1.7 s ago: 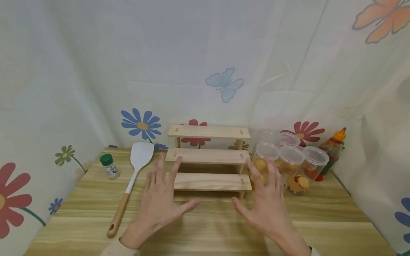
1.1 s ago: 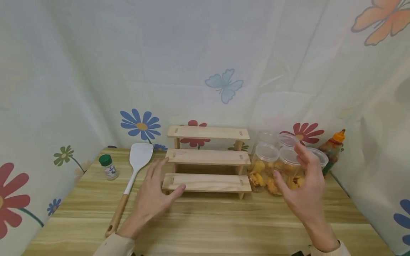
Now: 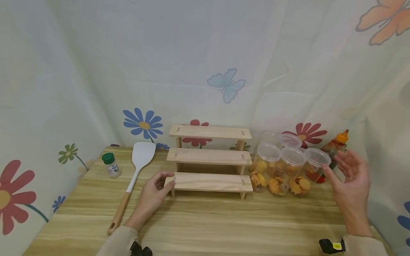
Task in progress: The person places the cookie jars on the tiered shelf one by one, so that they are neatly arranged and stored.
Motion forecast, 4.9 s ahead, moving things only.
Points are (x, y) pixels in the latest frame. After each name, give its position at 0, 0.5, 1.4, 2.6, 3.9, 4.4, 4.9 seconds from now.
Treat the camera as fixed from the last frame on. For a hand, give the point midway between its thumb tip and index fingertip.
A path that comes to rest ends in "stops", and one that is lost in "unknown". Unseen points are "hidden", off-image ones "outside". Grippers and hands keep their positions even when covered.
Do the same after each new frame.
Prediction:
tall clear cookie jar: (309, 172) (309, 172) (308, 172) (344, 125) (243, 100) (209, 102) (193, 108)
right hand: (327, 158) (310, 165) (298, 173) (329, 128) (236, 102) (205, 104) (191, 109)

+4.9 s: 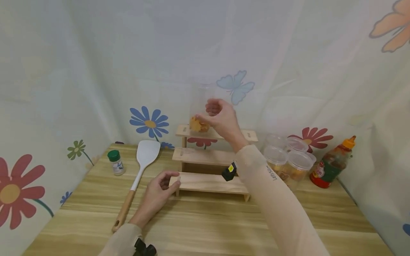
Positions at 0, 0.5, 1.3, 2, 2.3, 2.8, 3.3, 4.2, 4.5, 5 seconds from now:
right hand: (198, 109) (194, 114) (194, 115) (208, 107) (222, 103) (258, 106) (296, 128) (289, 170) (285, 176) (283, 178)

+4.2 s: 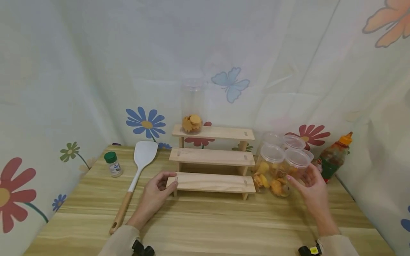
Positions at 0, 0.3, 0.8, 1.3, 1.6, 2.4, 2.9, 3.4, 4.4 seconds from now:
tall clear cookie jar: (288, 172) (289, 172) (289, 172) (289, 172) (289, 172) (303, 162) (324, 138) (296, 118) (235, 106)
right hand: (287, 168) (283, 174) (280, 176) (280, 176) (280, 176) (293, 167) (309, 144) (284, 124) (229, 111)

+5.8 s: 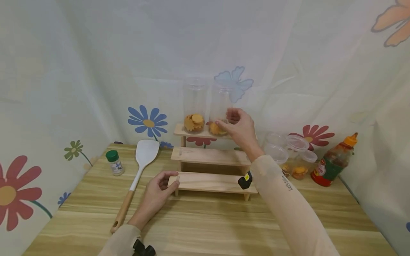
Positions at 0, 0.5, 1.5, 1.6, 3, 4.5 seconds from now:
tall clear cookie jar: (274, 163) (274, 163) (274, 163) (274, 163) (274, 163) (272, 171)
right hand: (217, 117) (217, 118) (244, 113) (250, 114) (276, 156) (262, 171)

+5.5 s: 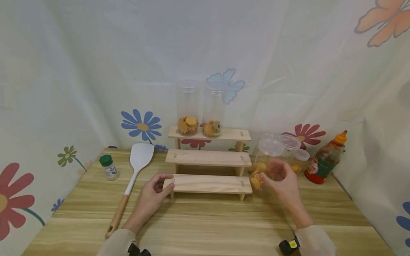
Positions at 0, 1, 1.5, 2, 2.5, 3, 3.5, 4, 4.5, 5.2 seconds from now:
tall clear cookie jar: (265, 165) (265, 150) (253, 132) (246, 118) (242, 114) stops
right hand: (260, 167) (259, 154) (248, 135) (240, 119) (237, 117) (236, 117) (235, 118) (238, 117) (254, 115) (295, 134)

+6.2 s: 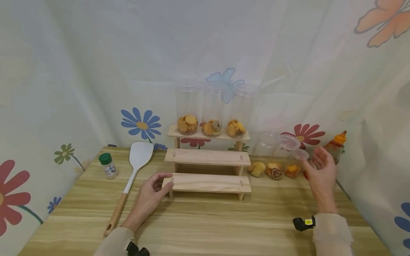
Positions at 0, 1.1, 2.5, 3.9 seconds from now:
small clear cookie jar: (295, 163) (295, 163) (298, 161) (296, 140)
right hand: (304, 151) (295, 158) (292, 160) (289, 139)

